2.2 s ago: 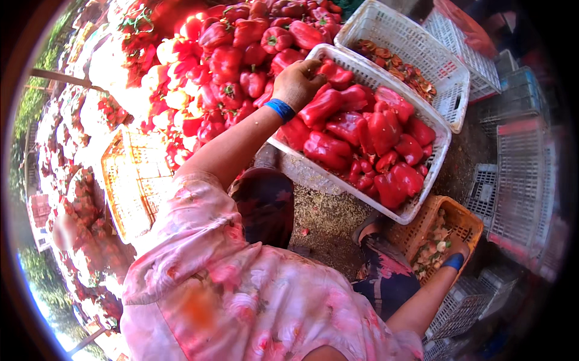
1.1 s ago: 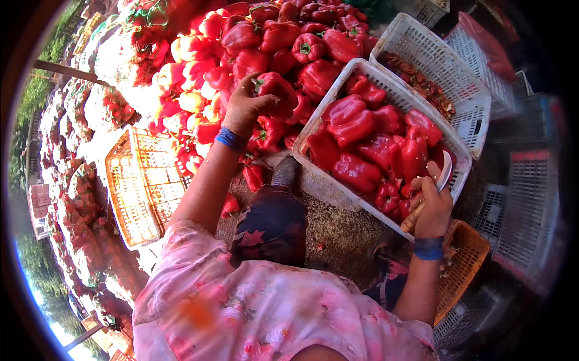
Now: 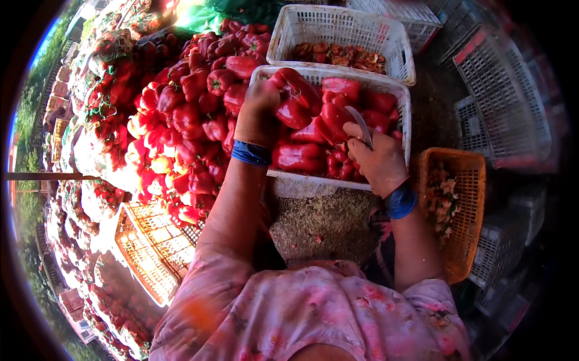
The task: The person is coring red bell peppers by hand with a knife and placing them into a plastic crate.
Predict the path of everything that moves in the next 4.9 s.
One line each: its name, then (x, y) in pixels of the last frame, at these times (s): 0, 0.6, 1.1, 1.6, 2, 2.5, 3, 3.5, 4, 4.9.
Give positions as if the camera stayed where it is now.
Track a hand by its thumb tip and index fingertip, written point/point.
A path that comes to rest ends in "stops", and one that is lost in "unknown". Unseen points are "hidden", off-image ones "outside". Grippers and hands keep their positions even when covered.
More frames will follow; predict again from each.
curved knife with wooden handle: (365, 137) (368, 140) (364, 135) (368, 143) (422, 134) (441, 142) (461, 156) (418, 162) (369, 170) (381, 111)
red bell pepper: (291, 94) (335, 122) (332, 124) (350, 139) (340, 149) hidden hidden hidden hidden hidden
red bell pepper: hidden hidden hidden hidden hidden hidden (179, 187) (179, 187) (184, 188) (339, 108)
pale pepper core with stem: hidden hidden hidden hidden (423, 106) (448, 113) (457, 136) hidden hidden hidden
left hand: (284, 100)/(287, 83) (329, 146)/(335, 113) (339, 140)/(332, 121) (345, 154)/(345, 129) (339, 164)/(339, 152) (349, 166)/(343, 143) (355, 162)/(350, 143) (206, 167)/(188, 175) (207, 182)/(198, 191) (343, 137)/(327, 86)
right hand: (350, 141)/(347, 129) (348, 140)/(346, 135) (339, 130)/(350, 113) (362, 119)/(350, 127) (438, 102)/(423, 107) (459, 115)/(444, 112) (465, 130)/(455, 139) (469, 176)/(474, 181) (365, 140)/(368, 131) (359, 145)/(348, 107)

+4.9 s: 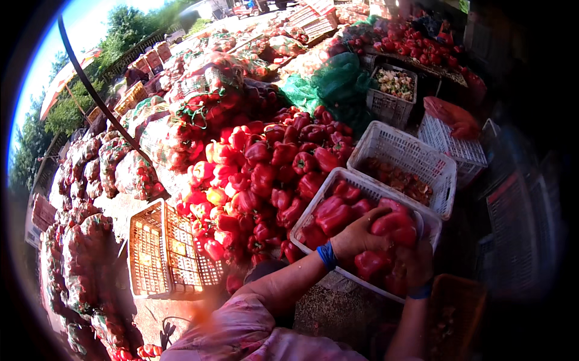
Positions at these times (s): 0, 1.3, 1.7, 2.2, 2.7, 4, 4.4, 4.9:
curved knife with wooden handle: (418, 235) (391, 244) (371, 251) (391, 250) (396, 255) (388, 286) (424, 268) (409, 267)
red bell pepper: (394, 226) (381, 218) (381, 213) (386, 228) (384, 240) (386, 255) (445, 243) (420, 241)
left hand: (387, 246)/(388, 207) (381, 236)/(378, 197) (376, 228)/(369, 194) (384, 246)/(379, 201) (375, 247)/(379, 227) (361, 240)/(379, 232) (360, 239)/(357, 213) (351, 241)/(346, 220)
right hand: (397, 254)/(398, 226) (383, 243)/(381, 244) (363, 251)/(367, 251) (395, 233)/(382, 236) (386, 250)/(380, 244) (411, 254)/(391, 251) (462, 242)/(438, 234) (429, 236)/(415, 239)

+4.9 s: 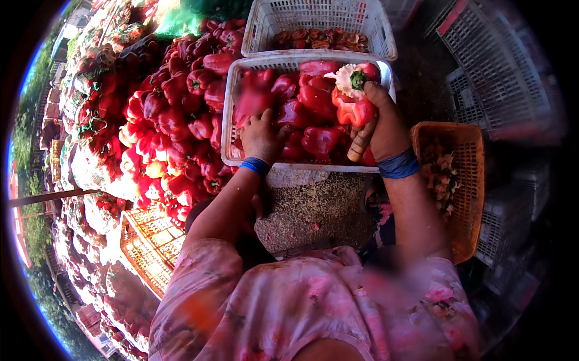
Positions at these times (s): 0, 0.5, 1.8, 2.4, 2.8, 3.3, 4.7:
curved knife with wooden handle: (365, 134) (333, 114) hidden (355, 135) (366, 134) (369, 138) (324, 112)
red bell pepper: (355, 95) (310, 105) (373, 130) hidden hidden hidden hidden
red bell pepper: hidden hidden hidden hidden (234, 198) (246, 191) (299, 116)
left hand: (287, 128)/(270, 109) (311, 112)/(312, 106) (360, 100)/(352, 97) (247, 115)/(253, 109) (231, 206)/(226, 209) (249, 198)/(247, 196) (300, 111)/(286, 112)
right hand: (372, 84)/(355, 94) (312, 113)/(314, 99) (339, 149)/(348, 133) (349, 155)/(353, 131) (358, 151)/(363, 127) (362, 154)/(365, 127) (319, 122)/(329, 118)

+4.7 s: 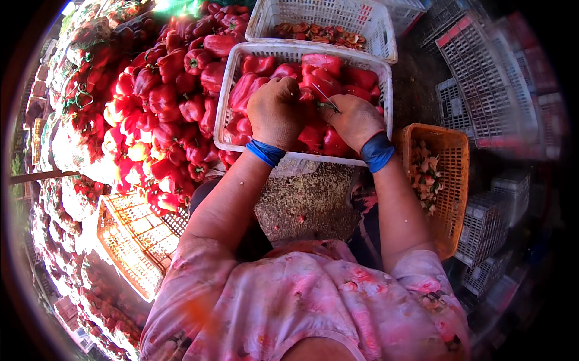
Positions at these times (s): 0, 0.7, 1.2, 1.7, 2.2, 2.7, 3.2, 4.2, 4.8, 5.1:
curved knife with wooden handle: (329, 102) (377, 106) (410, 110) (433, 135) (421, 133) (410, 130) (297, 135) (339, 121) (345, 123) (351, 123)
red bell pepper: (308, 101) (330, 112) (284, 50) (287, 60) hidden hidden hidden hidden hidden hidden
red bell pepper: (207, 222) (207, 222) (207, 222) (207, 222) (207, 222) (214, 219) (179, 141) (274, 67) (319, 90) (322, 98)
pale pepper core with stem: hidden (353, 99) (390, 89) (426, 105) hidden hidden hidden hidden hidden hidden
left hand: (308, 97)/(294, 96) (318, 110)/(315, 107) (276, 47)/(272, 47) (276, 56)/(273, 45) (201, 222)/(192, 225) (207, 218)/(212, 216) (185, 145)/(169, 124) (256, 56)/(266, 49) (314, 82)/(310, 76) (317, 102)/(315, 82)
right hand: (323, 110)/(333, 109) (370, 84)/(373, 92) (415, 86)/(403, 101) (445, 106)/(436, 118) (459, 157)/(460, 166) (404, 113)/(406, 106) (284, 129)/(284, 108) (322, 119)/(327, 100) (327, 98)/(322, 99) (333, 103)/(325, 102)

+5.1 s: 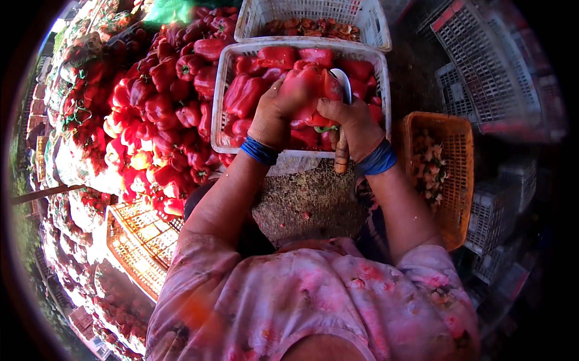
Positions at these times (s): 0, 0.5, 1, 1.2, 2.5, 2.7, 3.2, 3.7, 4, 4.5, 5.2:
curved knife with wooden handle: (344, 117) (346, 128) (331, 106) (324, 106) (436, 129) (434, 128) (428, 134) hidden hidden hidden (377, 124)
red bell pepper: (311, 94) (306, 95) (294, 87) (298, 88) hidden hidden hidden hidden hidden hidden hidden
pale pepper core with stem: hidden hidden hidden hidden (456, 97) (454, 95) (443, 95) hidden hidden hidden hidden
left hand: (307, 98)/(305, 78) (293, 94)/(303, 80) (294, 110)/(299, 93) (297, 107)/(300, 95) (369, 72)/(377, 59) (368, 67)/(366, 51) (363, 66)/(363, 54) (305, 59)/(299, 50) (186, 173)/(176, 178) (184, 211)/(181, 208) (190, 208)/(190, 211)
right hand: (323, 99)/(316, 98) (337, 89)/(318, 103) (310, 116)/(324, 101) (317, 108)/(330, 101) (460, 106)/(447, 111) (459, 105)/(448, 109) (453, 106)/(442, 109) (457, 135)/(456, 138) (433, 129)/(439, 125) (419, 125)/(425, 118) (373, 97)/(372, 108)

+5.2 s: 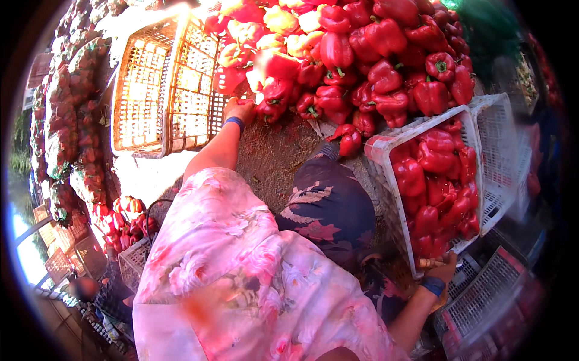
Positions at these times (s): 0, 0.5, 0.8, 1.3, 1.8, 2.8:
curved knife with wooden handle: (438, 263) (426, 278) (421, 275) (433, 240) (467, 262) (470, 274)
red bell pepper: (279, 65) (279, 65) (288, 68) (405, 124) (492, 274) (491, 278)
left hand: (248, 106)/(241, 106) (275, 72)/(265, 82) (286, 57)/(275, 72) (393, 134)/(381, 86) (466, 260)/(501, 225) (475, 276)/(493, 223)
right hand: (455, 254)/(446, 254) (439, 271)/(435, 274) (440, 263)/(433, 265) (436, 230)/(445, 213) (470, 256)/(489, 244) (474, 269)/(482, 244)

